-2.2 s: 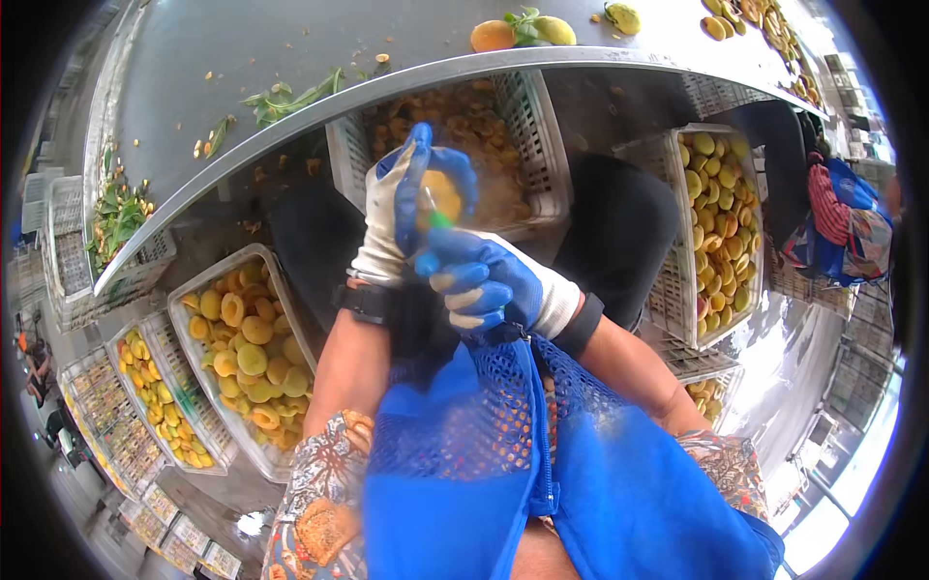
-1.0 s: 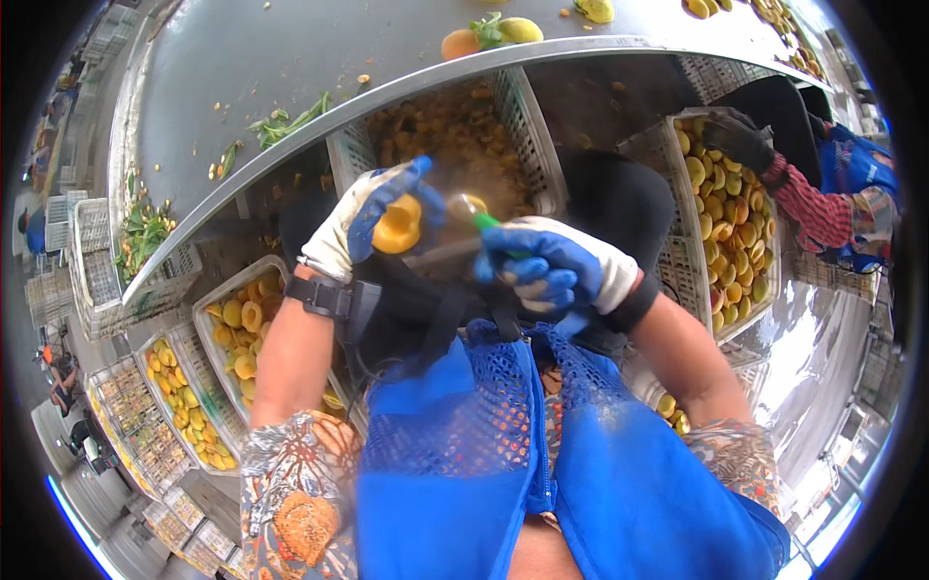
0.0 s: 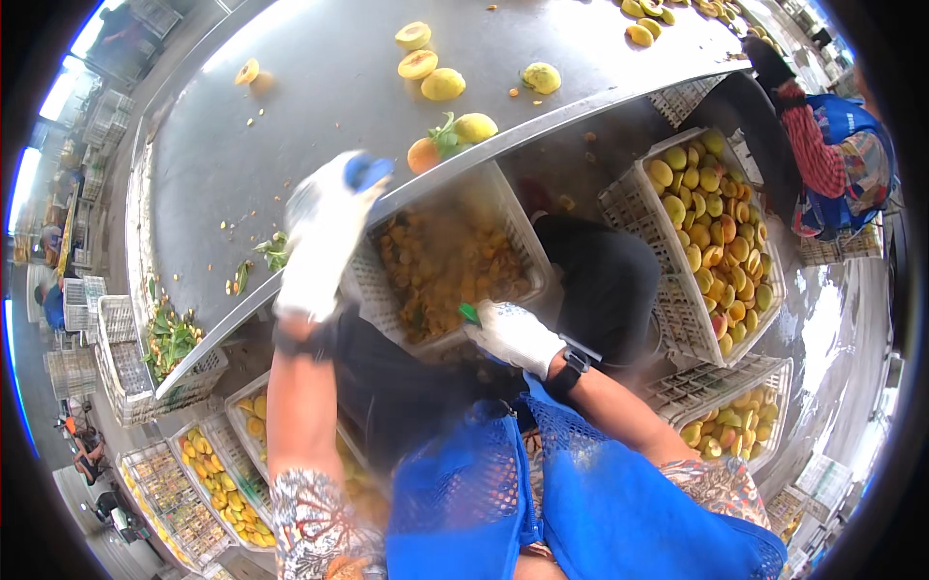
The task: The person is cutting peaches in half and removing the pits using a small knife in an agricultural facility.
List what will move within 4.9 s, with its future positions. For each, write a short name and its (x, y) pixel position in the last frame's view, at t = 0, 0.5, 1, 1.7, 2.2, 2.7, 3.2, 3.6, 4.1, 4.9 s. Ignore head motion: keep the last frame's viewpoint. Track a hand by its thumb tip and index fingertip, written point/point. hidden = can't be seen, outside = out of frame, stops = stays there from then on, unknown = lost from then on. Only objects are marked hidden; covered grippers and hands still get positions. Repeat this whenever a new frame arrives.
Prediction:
green-handled pitting knife: (469, 312) (472, 294) (423, 285) (423, 319) (416, 321) (426, 334) (422, 310) (455, 299) (465, 310) (466, 299)
orange-blushed peach half: (424, 155) (359, 177) (378, 265) (395, 295) (406, 295) (413, 309) (421, 284) (422, 283) (275, 367) hidden
left hand: (380, 178)/(356, 161) (363, 152)/(348, 138) (330, 233)/(380, 211) (347, 257)/(392, 235) (367, 255)/(410, 247) (386, 261)/(428, 277) (402, 240)/(423, 259) (386, 250)/(418, 246) (243, 339)/(263, 319) (488, 107)/(447, 100)
right hand: (472, 329)/(488, 329) (470, 309)/(490, 313) (422, 313)/(441, 297) (415, 342)/(426, 337) (424, 329)/(424, 370) (430, 342)/(438, 380) (441, 310)/(430, 342) (477, 300)/(462, 335) (461, 325)/(478, 336) (465, 315)/(483, 316)

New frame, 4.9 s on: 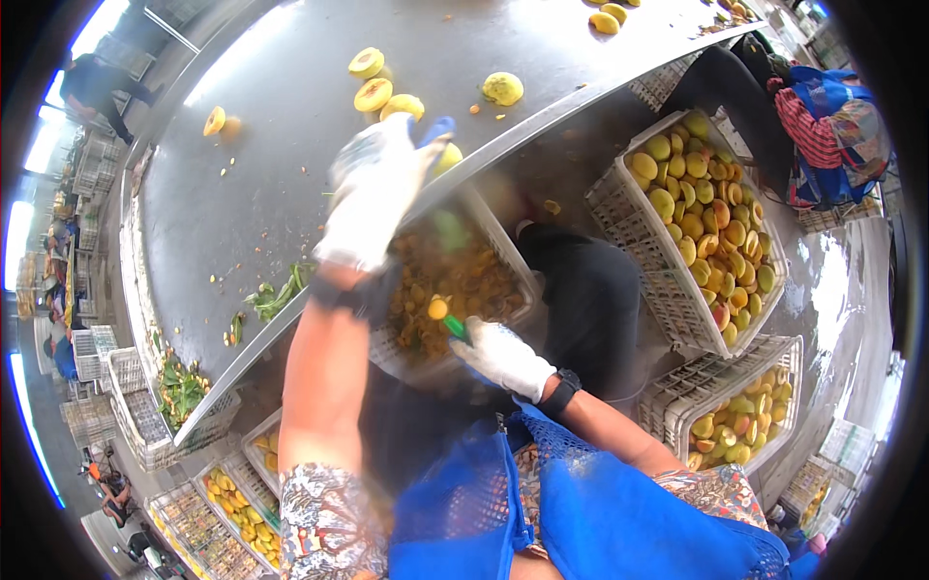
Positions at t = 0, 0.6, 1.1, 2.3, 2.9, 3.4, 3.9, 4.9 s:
green-handled pitting knife: (454, 326) (478, 328) (454, 314) (425, 366) (422, 378) (409, 370) (452, 334) (447, 326)
yellow peach half: (444, 157) (336, 249) (356, 324) (411, 340) (418, 357) (411, 337) (293, 428) hidden
left hand: (445, 133)/(404, 131) (289, 242)/(339, 207) (313, 313)/(350, 280) (384, 306)/(420, 314) (410, 320)/(432, 329) (376, 303)/(414, 304) (267, 394)/(279, 394) (346, 127)/(327, 107)
right hand: (454, 343)/(474, 340) (490, 341)/(490, 333) (453, 333)/(463, 324) (424, 390)/(441, 395) (433, 379)/(434, 418) (428, 366)/(419, 402) (453, 346)/(474, 350) (443, 343)/(462, 342)

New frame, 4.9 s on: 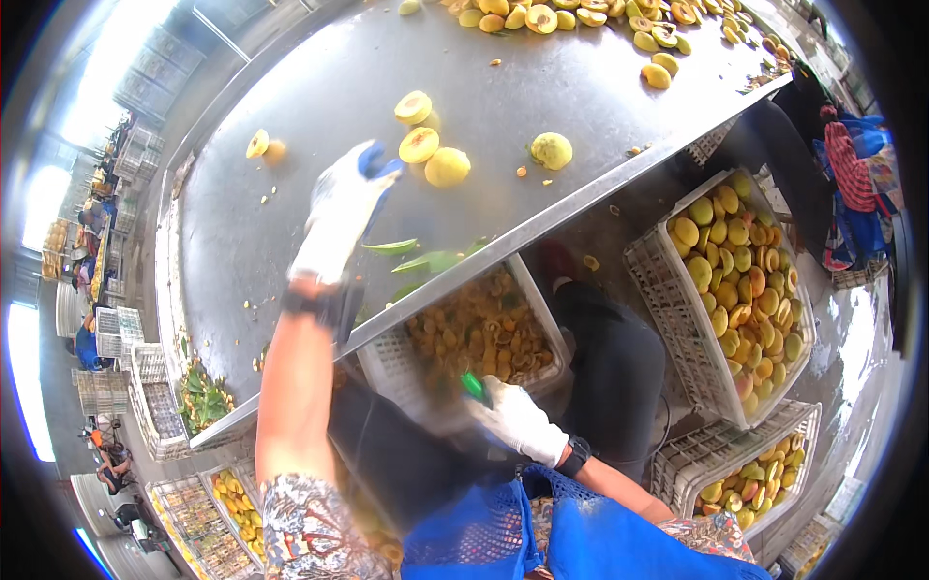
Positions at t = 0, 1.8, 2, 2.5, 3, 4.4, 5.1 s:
green-handled pitting knife: (473, 386) (450, 421) (449, 418) (450, 435) (441, 424) (473, 388) (420, 415)
yellow peach half: (418, 145) (412, 411) (413, 408) (434, 414) (433, 385) hidden hidden
yellow peach half: (447, 167) (447, 167) (447, 167) (447, 167) (447, 167) (435, 172) (383, 402)
left hand: (388, 178)/(369, 153) (373, 362)/(428, 356) (380, 356)/(434, 359) (418, 356)/(458, 379) (397, 344)/(440, 344) (439, 180)/(434, 158) (340, 367)/(391, 339)
right hand: (467, 402)/(486, 401) (446, 444)/(467, 431) (448, 441)/(468, 427) (448, 448)/(455, 461) (462, 423)/(453, 456) (469, 405)/(485, 393) (419, 442)/(437, 420)

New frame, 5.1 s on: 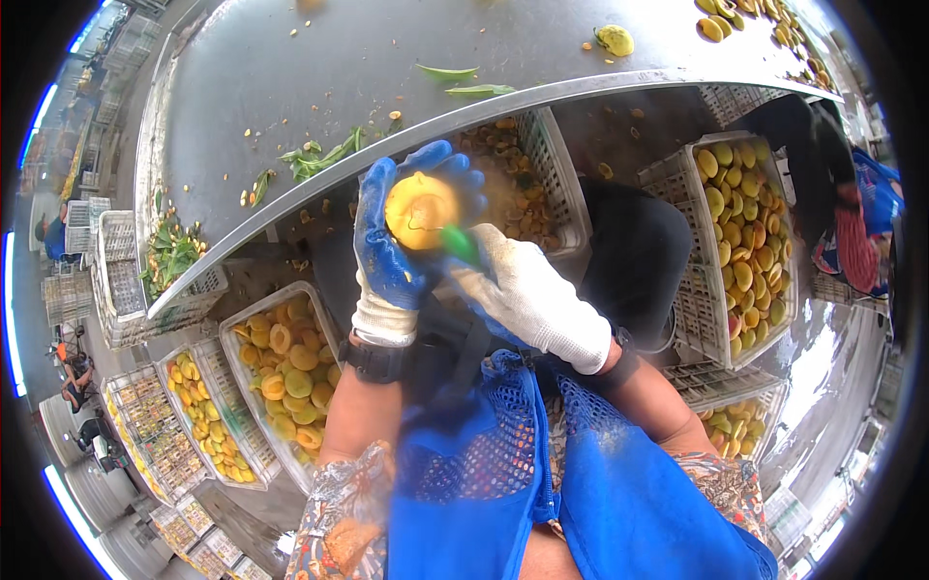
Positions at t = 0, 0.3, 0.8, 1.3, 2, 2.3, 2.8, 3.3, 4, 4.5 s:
green-handled pitting knife: (456, 241) (448, 246) (461, 267) (462, 254) (476, 252) (493, 235) (489, 235) (473, 219) (448, 251) (455, 266)
yellow peach half: (421, 212) (414, 224) (440, 247) (453, 235) hidden hidden hidden hidden hidden hidden
blemished yellow-green peach half: (615, 41) (615, 41) (615, 41) (615, 41) (615, 41) (615, 41) (586, 18) (416, 184) (427, 225) (436, 238)
left hand: (374, 165)/(441, 145) (372, 172)/(442, 159) (423, 186)/(467, 209) (426, 181)/(474, 202) (244, 304)/(229, 303) (494, 53)/(473, 20) (588, 29)/(588, 17) (360, 146)/(429, 129) (386, 180)/(441, 185) (395, 196)/(444, 199)
right hand: (452, 272)/(472, 252) (443, 280)/(463, 265) (456, 293)/(470, 299) (483, 256)/(461, 286) (480, 267)/(494, 273) (488, 257)/(501, 257) (492, 251)/(504, 248) (469, 248)/(484, 230) (444, 285)/(464, 269) (446, 291)/(453, 299)

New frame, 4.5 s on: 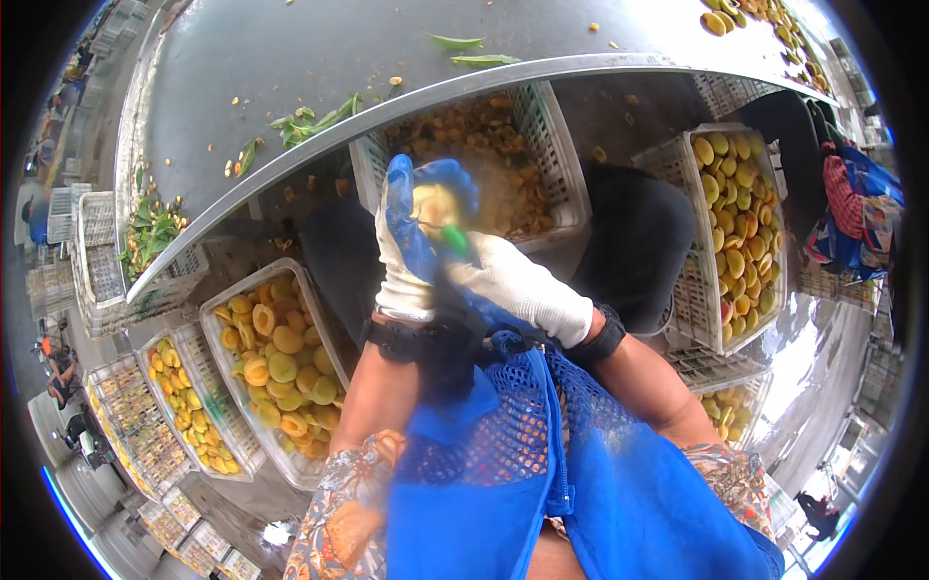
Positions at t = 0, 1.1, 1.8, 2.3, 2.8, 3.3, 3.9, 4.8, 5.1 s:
green-handled pitting knife: (453, 239) (445, 248) (457, 239) (451, 233) (493, 207) (484, 222) (483, 203) (477, 165) (537, 146)
blemished yellow-green peach half: (434, 209) (430, 221) (454, 219) (456, 200) (337, 223) hidden hidden hidden hidden
yellow peach half: outside outside outside outside outside outside outside (440, 194) (436, 187)
left hand: (393, 164)/(443, 169) (383, 182)/(441, 185) (466, 160)/(484, 208) (423, 156)/(465, 168) (280, 195)/(323, 175) (230, 232)/(212, 215) outside (454, 185)/(442, 128) (401, 144)/(456, 126)
right hand: (445, 265)/(450, 274) (436, 267)/(446, 288) (467, 253)/(461, 281) (468, 239)/(459, 261) (483, 223)/(498, 219) (483, 241)/(501, 236) (483, 216)/(495, 221) (464, 186)/(470, 156) (509, 178)/(518, 152)

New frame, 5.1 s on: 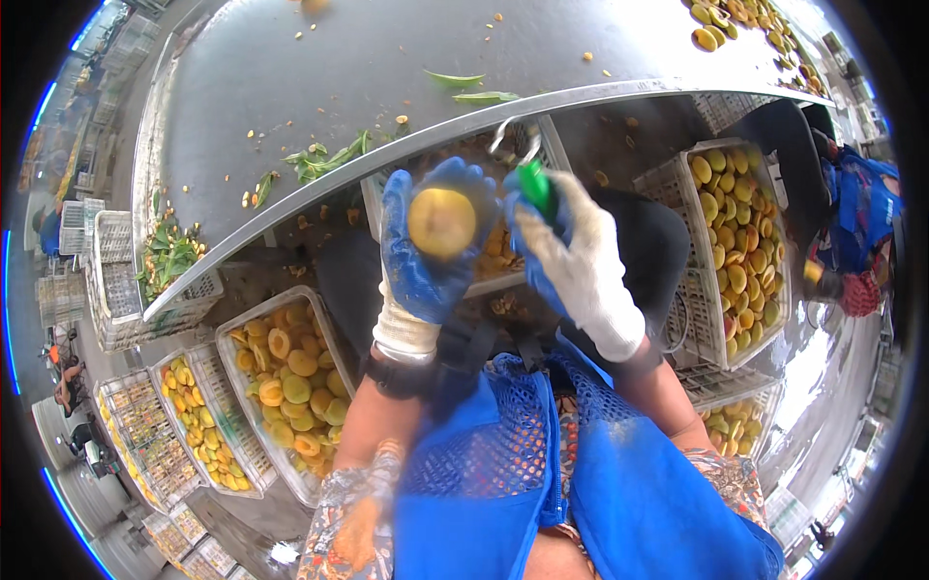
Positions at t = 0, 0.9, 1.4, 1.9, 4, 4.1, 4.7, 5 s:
green-handled pitting knife: (533, 181) (479, 281) (462, 279) (455, 285) (511, 255) (510, 253) (517, 241) (510, 241)
yellow peach half: (441, 222) (465, 253) (452, 256) (450, 258) (286, 306) (279, 314) (277, 404) (306, 440)
left hand: (408, 183)/(458, 163) (454, 205)/(484, 219) (444, 211)/(473, 226) (431, 208)/(464, 231) (249, 276)/(271, 260) (241, 295)/(261, 277) (244, 398)/(260, 378) (275, 435)/(288, 427)
right hand: (507, 213)/(516, 187) (476, 308)/(488, 295) (463, 310)/(458, 316) (452, 307)/(454, 325) (510, 274)/(518, 261) (508, 272)/(517, 259) (511, 255)/(521, 249) (506, 256)/(515, 249)

